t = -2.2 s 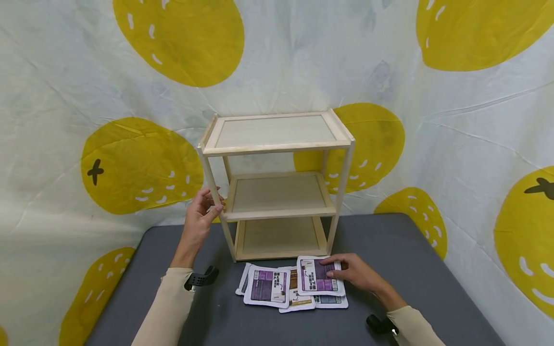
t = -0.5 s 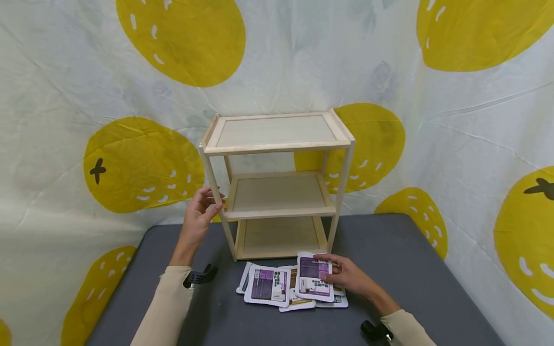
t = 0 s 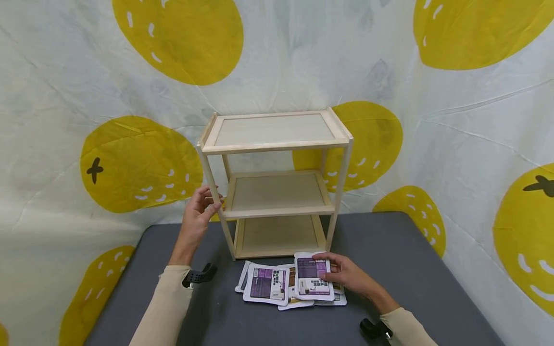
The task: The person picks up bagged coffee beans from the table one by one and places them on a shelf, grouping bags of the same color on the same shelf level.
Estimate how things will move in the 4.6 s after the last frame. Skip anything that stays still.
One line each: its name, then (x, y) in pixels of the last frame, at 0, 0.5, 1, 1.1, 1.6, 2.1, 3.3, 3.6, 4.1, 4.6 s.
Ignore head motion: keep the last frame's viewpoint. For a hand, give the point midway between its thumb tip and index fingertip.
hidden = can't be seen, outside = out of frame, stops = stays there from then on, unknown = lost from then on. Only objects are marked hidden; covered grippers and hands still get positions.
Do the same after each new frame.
purple and white coffee bag: (313, 276) (311, 275) (307, 269) (306, 268) (305, 265) (305, 257) (313, 227) (312, 219) (315, 204) (313, 182)
right hand: (323, 268) (321, 267) (318, 263) (317, 262) (317, 258) (318, 249) (329, 219) (329, 210) (331, 195) (331, 176)

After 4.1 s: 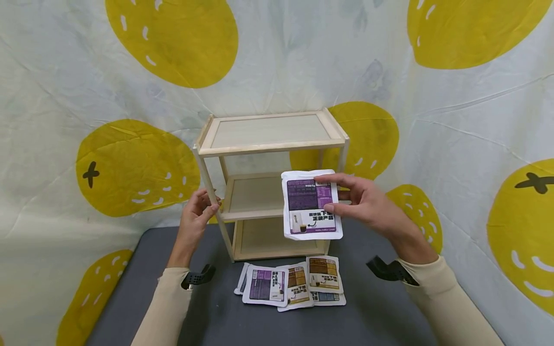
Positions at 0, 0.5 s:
purple and white coffee bag: (312, 205) (309, 183)
right hand: (327, 195) (327, 177)

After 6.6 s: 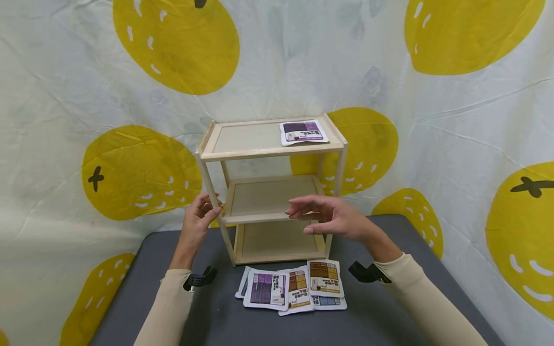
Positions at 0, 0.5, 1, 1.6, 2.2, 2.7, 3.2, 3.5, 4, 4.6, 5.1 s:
purple and white coffee bag: (267, 289) (267, 289) (267, 289) (267, 289) (267, 289) (266, 290) (266, 290) (266, 288) (267, 287) (274, 282) (280, 280)
right hand: (304, 219) (289, 244) (282, 258) (277, 264) (271, 271) (270, 279) (270, 285) (270, 284) (271, 281) (276, 279) (284, 273)

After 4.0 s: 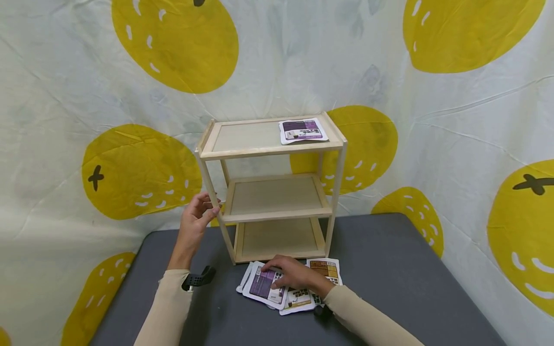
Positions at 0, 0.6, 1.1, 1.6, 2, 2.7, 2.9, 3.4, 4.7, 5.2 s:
purple and white coffee bag: (267, 285) (274, 280) (280, 279) (282, 278) (282, 277) (281, 265) (281, 264) (280, 259) (276, 244) (274, 234)
right hand: (271, 279) (276, 277) (284, 271) (289, 274) (287, 278) (290, 265) (291, 264) (292, 257) (293, 243) (292, 234)

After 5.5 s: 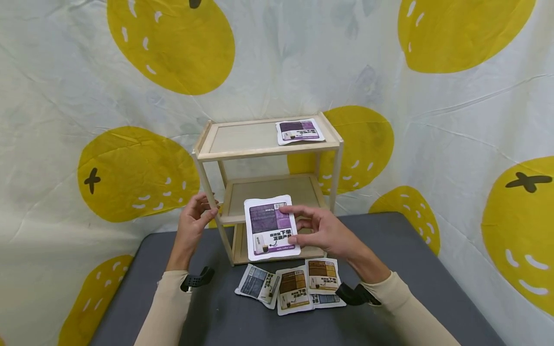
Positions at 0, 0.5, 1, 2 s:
purple and white coffee bag: (272, 228) (268, 213) (263, 196) (259, 155)
right hand: (290, 228) (288, 213) (284, 196) (280, 156)

